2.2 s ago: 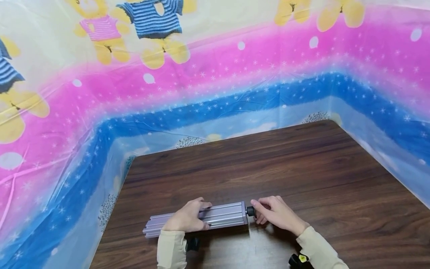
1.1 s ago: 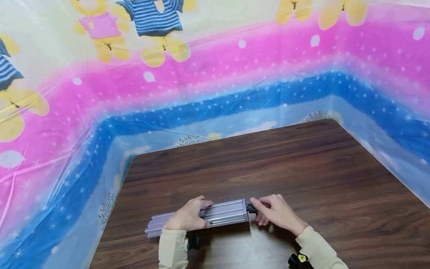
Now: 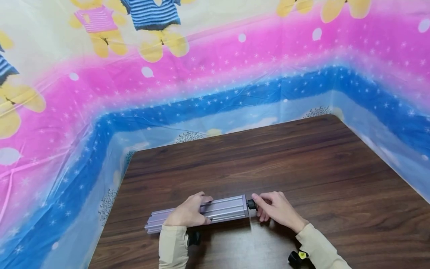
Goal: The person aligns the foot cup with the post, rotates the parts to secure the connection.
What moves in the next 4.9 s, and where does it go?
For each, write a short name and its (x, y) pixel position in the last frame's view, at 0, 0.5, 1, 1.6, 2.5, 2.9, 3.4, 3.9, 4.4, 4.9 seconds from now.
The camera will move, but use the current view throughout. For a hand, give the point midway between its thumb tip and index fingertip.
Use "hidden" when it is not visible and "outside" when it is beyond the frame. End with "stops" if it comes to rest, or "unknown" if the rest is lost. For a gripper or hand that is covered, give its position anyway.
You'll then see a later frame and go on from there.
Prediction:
right hand: (249, 201) (247, 202) (246, 198) (244, 200) (246, 201) (241, 197) (242, 195) (242, 194) (242, 196) (244, 198)

